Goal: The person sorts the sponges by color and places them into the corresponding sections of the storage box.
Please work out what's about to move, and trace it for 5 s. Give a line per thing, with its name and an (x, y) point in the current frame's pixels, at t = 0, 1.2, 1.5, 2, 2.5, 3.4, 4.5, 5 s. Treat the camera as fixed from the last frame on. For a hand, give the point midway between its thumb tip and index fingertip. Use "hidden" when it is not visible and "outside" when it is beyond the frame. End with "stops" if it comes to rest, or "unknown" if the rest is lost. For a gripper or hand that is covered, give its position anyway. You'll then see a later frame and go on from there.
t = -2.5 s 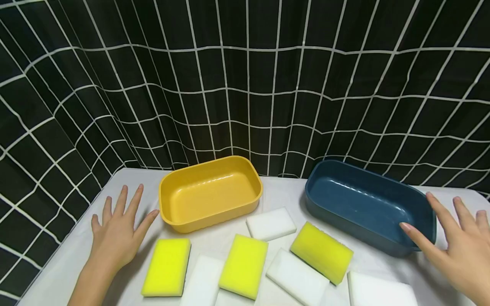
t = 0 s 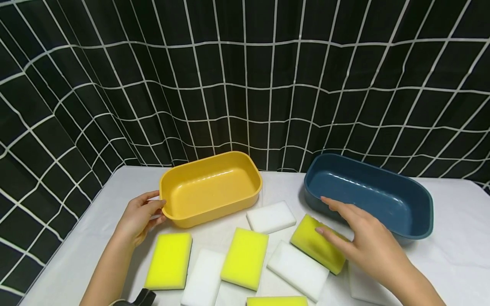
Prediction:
yellow sponge: (319, 244) (320, 243) (320, 244) (321, 243) (324, 238) (315, 223) (293, 203) (277, 192)
right hand: (322, 208) (317, 230) (319, 230) (320, 229) (322, 225) (314, 211) (297, 192) (285, 183)

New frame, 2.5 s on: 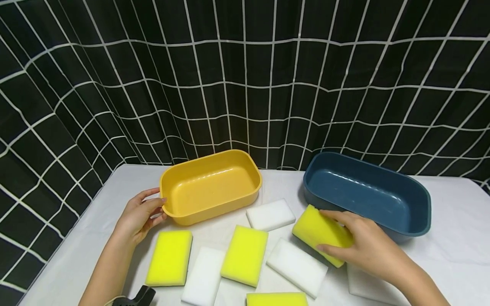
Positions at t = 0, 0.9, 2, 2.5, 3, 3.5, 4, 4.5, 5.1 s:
yellow sponge: (323, 235) (314, 221) (293, 201) (277, 190) (264, 178) (254, 174) (244, 172) (234, 168) (229, 172)
right hand: (321, 223) (313, 208) (296, 190) (285, 181) (274, 171) (266, 166) (256, 164) (246, 161) (241, 163)

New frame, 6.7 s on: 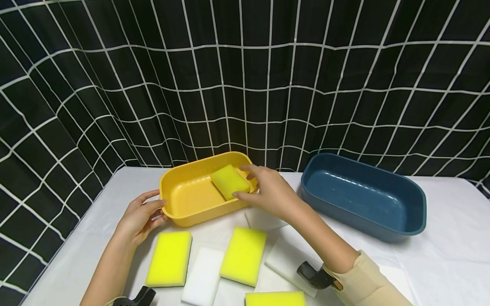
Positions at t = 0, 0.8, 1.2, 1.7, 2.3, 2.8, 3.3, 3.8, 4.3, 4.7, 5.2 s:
right hand: (249, 179) (252, 200) (256, 213) (261, 228) (267, 253) (271, 272) (274, 288) (272, 295) (272, 297) (272, 294) (268, 288)

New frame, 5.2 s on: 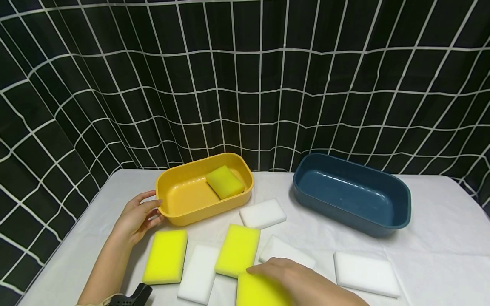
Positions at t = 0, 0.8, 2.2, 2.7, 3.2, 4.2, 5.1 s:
yellow sponge: (264, 292) (261, 290) (229, 234) (218, 216) (213, 203) (201, 185) (194, 181)
right hand: (261, 282) (256, 282) (233, 221) (226, 203) (223, 192) (214, 176) (207, 172)

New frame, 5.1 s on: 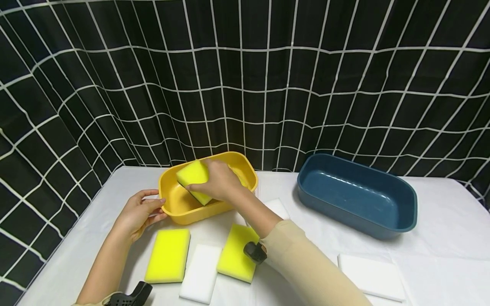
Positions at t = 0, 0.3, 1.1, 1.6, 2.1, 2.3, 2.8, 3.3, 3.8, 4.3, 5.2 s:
yellow sponge: (197, 180) (194, 179) (197, 193) stops
right hand: (211, 171) (209, 170) (210, 172) (214, 176) (218, 186) (221, 189) (234, 195) (241, 204) (247, 212) (250, 220) (256, 240)

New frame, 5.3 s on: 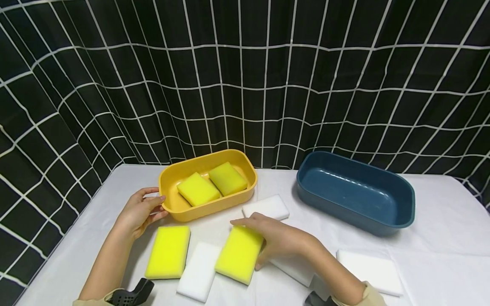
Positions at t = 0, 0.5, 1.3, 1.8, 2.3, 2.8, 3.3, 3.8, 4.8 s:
yellow sponge: (240, 255) (240, 256) (241, 252) (240, 250) (240, 243) (234, 226) (228, 205) (220, 187) (201, 181)
right hand: (255, 236) (257, 238) (259, 237) (259, 233) (259, 226) (254, 215) (249, 197) (241, 182) (224, 176)

